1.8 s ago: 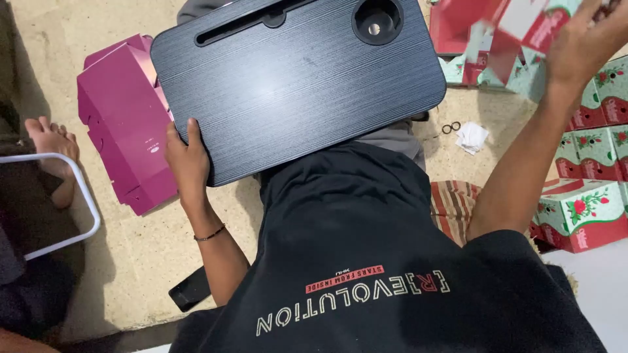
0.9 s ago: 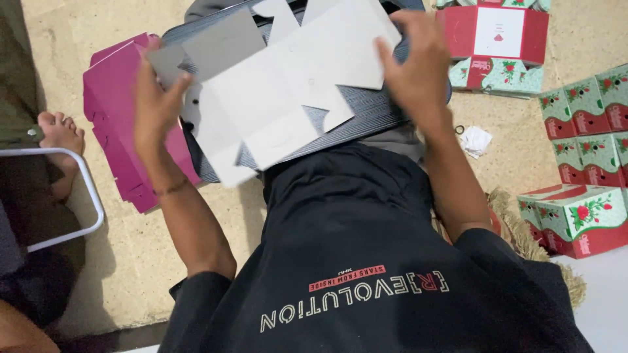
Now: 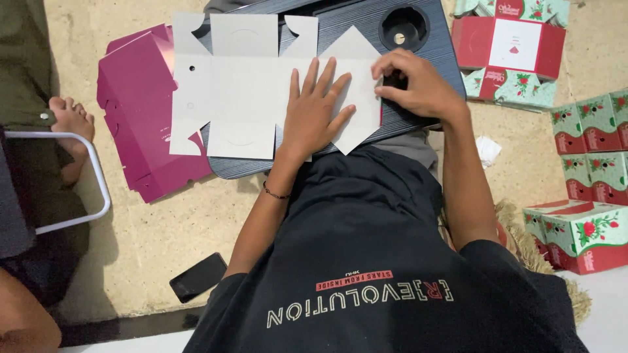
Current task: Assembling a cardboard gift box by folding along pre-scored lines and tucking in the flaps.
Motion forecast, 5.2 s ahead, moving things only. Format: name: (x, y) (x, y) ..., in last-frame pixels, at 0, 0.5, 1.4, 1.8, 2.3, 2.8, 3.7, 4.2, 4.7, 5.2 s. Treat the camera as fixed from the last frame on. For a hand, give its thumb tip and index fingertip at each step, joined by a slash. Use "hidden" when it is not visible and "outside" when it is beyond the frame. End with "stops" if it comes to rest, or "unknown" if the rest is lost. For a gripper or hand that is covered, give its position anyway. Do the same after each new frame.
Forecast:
red and mint floral cardboard gift box blank: (277, 86) (277, 88) (277, 90) (278, 90) (276, 91) (274, 91) (276, 91) (281, 87) (286, 79) (293, 67)
left hand: (354, 106)/(349, 74) (354, 106)/(349, 75) (353, 109)/(349, 77) (353, 108)/(348, 78) (352, 108)/(347, 78) (350, 107)/(344, 78) (352, 107)/(347, 82) (353, 106)/(352, 84) (392, 173)/(395, 120) (361, 107)/(362, 90)
right hand: (376, 90)/(374, 79) (379, 100)/(374, 67) (366, 91)/(369, 61) (371, 72)/(373, 58) (373, 70)/(371, 61) (371, 84)/(368, 59) (366, 68)/(382, 50) (381, 87)/(388, 74) (407, 93)/(407, 82) (386, 70)/(395, 40)

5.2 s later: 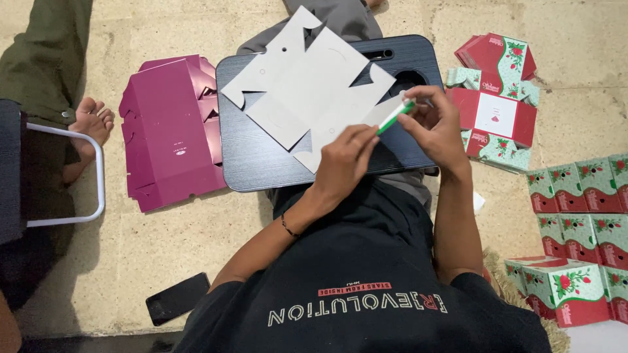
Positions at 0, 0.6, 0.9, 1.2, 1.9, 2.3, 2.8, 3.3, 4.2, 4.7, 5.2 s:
red and mint floral cardboard gift box blank: (322, 101) (313, 108) (313, 108) (312, 108) (313, 108) (314, 107) (313, 106) (317, 109) (342, 137) (333, 123) (305, 120)
left hand: (376, 140)/(379, 127) (307, 117)/(309, 108) (309, 123)/(318, 107) (314, 124)/(318, 109) (321, 126)/(319, 110) (320, 125)/(318, 111) (353, 136)/(320, 114) (353, 167)/(337, 119) (326, 159)/(334, 154) (288, 121)/(302, 114) (337, 136)/(331, 108)
right hand: (398, 115)/(408, 93) (353, 138)/(352, 114) (345, 146)/(352, 112) (356, 134)/(363, 103) (357, 133)/(365, 106) (367, 122)/(380, 97) (366, 124)/(380, 98) (371, 120)/(389, 111) (404, 113)/(414, 114) (397, 129)/(408, 138) (339, 153)/(358, 159)

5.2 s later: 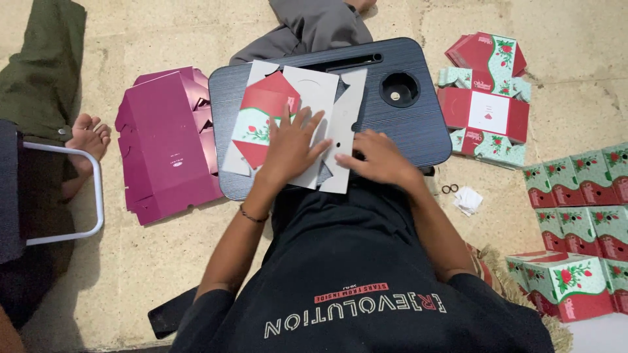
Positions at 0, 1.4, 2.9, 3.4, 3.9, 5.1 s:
red and mint floral cardboard gift box blank: (297, 127) (311, 123) (310, 129) (312, 129) (312, 129) (353, 113)
left hand: (330, 141)/(322, 114) (341, 158)/(339, 146) (329, 146)/(314, 117) (326, 145)/(323, 119) (323, 144)/(322, 119) (263, 133)/(271, 123)
right hand: (332, 158)/(352, 163) (334, 162)/(329, 148) (334, 152)/(321, 138) (341, 146)/(346, 107) (354, 120)/(357, 96) (438, 121)/(439, 84)

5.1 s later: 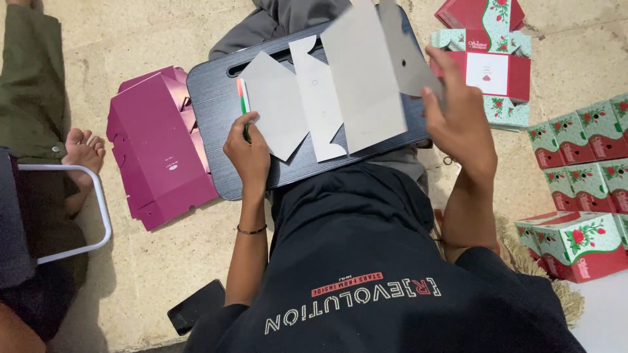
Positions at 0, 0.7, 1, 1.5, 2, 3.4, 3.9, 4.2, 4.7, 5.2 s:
red and mint floral cardboard gift box blank: (339, 93) (295, 106) (301, 106) (302, 110) (303, 109) (297, 111) (309, 91) (306, 83) (314, 86) (315, 69)
left hand: (250, 127)/(256, 114) (257, 130)/(250, 109) (258, 130)/(256, 109) (259, 131)/(258, 109) (260, 130)/(259, 108) (281, 154)/(257, 137) (238, 137)/(226, 118) (176, 190)/(147, 166) (117, 217)/(112, 193) (306, 160)/(288, 125)
right hand: (428, 91)/(425, 50) (322, 165)/(313, 130) (337, 127)/(338, 96) (344, 114)/(351, 123) (344, 118)/(353, 130) (327, 176)/(311, 134) (373, 85)/(376, 92) (378, 79)/(378, 91) (384, 74)/(382, 82) (392, 72)/(411, 52)

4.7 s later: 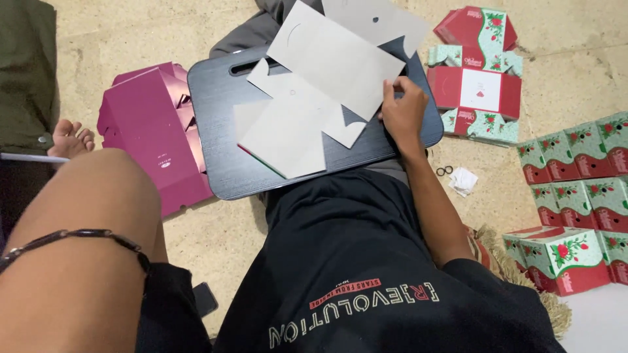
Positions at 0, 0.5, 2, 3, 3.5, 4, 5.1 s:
red and mint floral cardboard gift box blank: (324, 90) (326, 74) (335, 78) (337, 79) (341, 85) (343, 91) (345, 91)
left hand: (130, 213)/(132, 187) (311, 163)/(296, 128) (316, 148)/(301, 162) (321, 138)/(322, 134) (316, 140)/(318, 135) (310, 146)/(307, 142) (320, 145)/(331, 123)
right hand: (389, 83)/(386, 91) (397, 81)/(416, 64) (326, 139)/(331, 104) (323, 153)/(322, 119) (327, 142)/(326, 117) (354, 149)/(340, 114) (333, 129)/(339, 88)

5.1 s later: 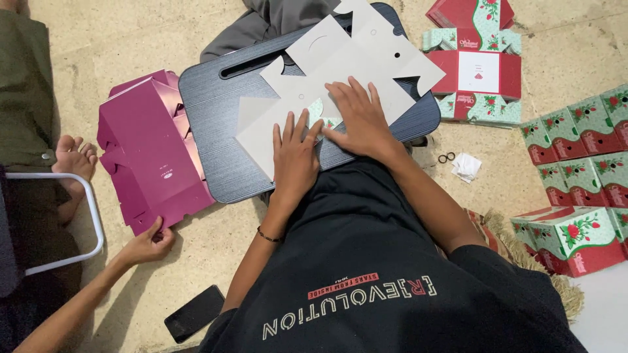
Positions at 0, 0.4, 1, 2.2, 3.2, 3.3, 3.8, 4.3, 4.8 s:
red and mint floral cardboard gift box blank: (332, 86) (332, 86) (331, 85) (318, 87) (318, 87) (318, 87) (317, 87) (309, 92) (294, 105)
left hand: (312, 143)/(321, 120) (314, 144)/(321, 122) (324, 143)/(323, 121) (319, 145)/(307, 122) (319, 145)/(306, 122) (319, 144)/(307, 123) (318, 143)/(305, 123) (319, 128)/(312, 101) (324, 134)/(318, 111)
right hand: (324, 126)/(327, 84) (322, 130)/(327, 85) (336, 121)/(347, 82) (318, 149)/(332, 109) (318, 148)/(335, 109) (327, 129)/(349, 92) (329, 121)/(352, 85) (321, 158)/(325, 115) (326, 176)/(317, 152)

